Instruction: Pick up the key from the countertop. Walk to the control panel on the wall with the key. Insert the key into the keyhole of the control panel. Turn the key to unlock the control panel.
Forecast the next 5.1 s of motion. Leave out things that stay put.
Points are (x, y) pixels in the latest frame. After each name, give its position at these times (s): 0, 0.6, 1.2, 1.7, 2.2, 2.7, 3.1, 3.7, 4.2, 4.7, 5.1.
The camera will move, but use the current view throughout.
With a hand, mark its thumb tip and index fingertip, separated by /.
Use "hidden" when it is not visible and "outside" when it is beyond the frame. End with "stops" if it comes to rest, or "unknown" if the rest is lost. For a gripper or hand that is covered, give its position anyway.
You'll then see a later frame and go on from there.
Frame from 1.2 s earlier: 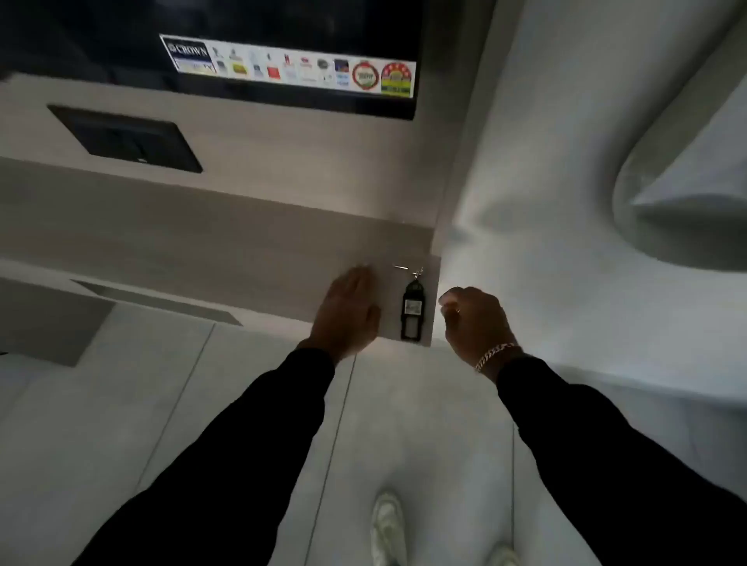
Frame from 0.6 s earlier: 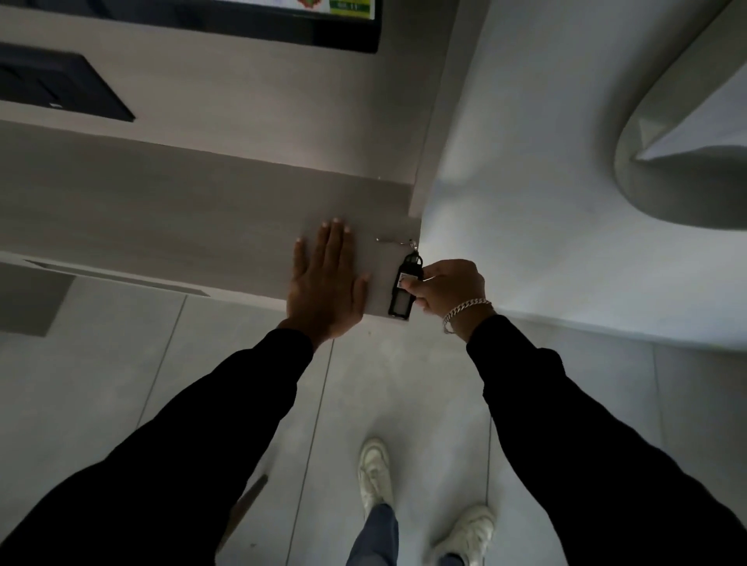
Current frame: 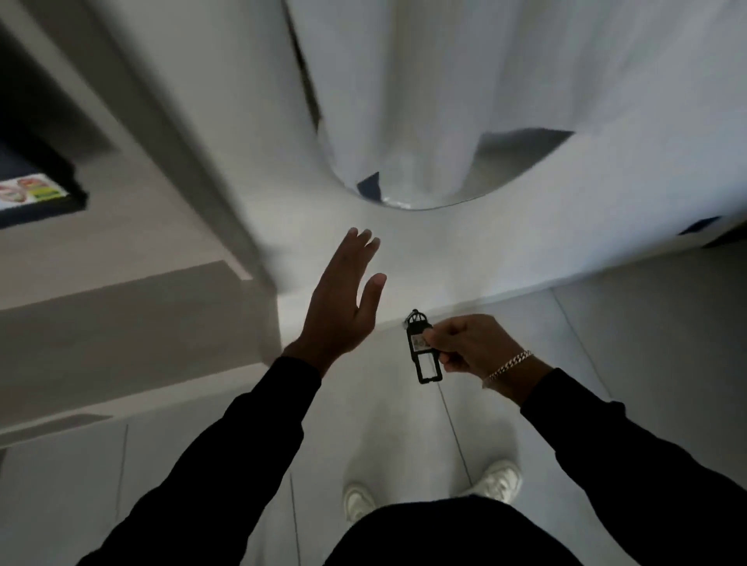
key with black numbered key tag: (421, 343) outside outside outside outside outside outside outside outside outside outside
left hand: (376, 276)/(372, 247) outside outside outside outside outside outside outside outside outside outside
right hand: (420, 335)/(422, 341) outside outside outside outside outside outside outside outside outside outside

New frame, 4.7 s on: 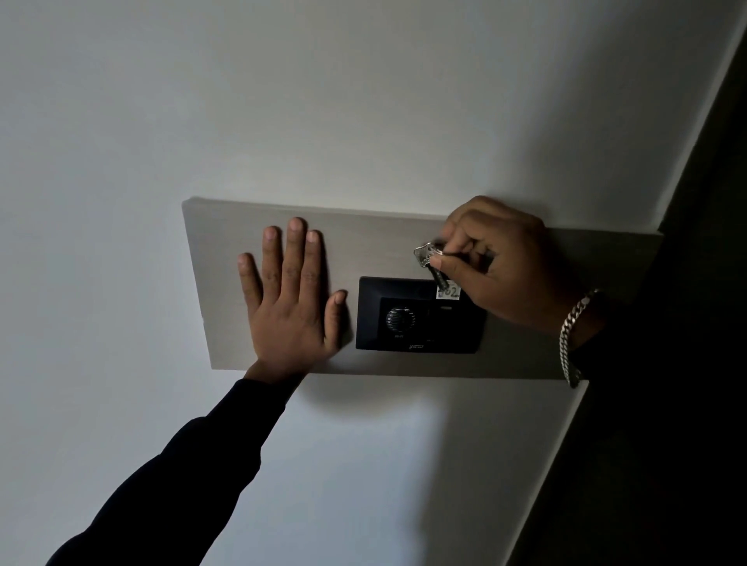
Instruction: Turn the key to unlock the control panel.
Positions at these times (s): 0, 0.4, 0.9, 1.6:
right hand: (437, 254)/(456, 257) (427, 248)/(432, 247) (451, 246)/(452, 251) (449, 260)/(450, 260)

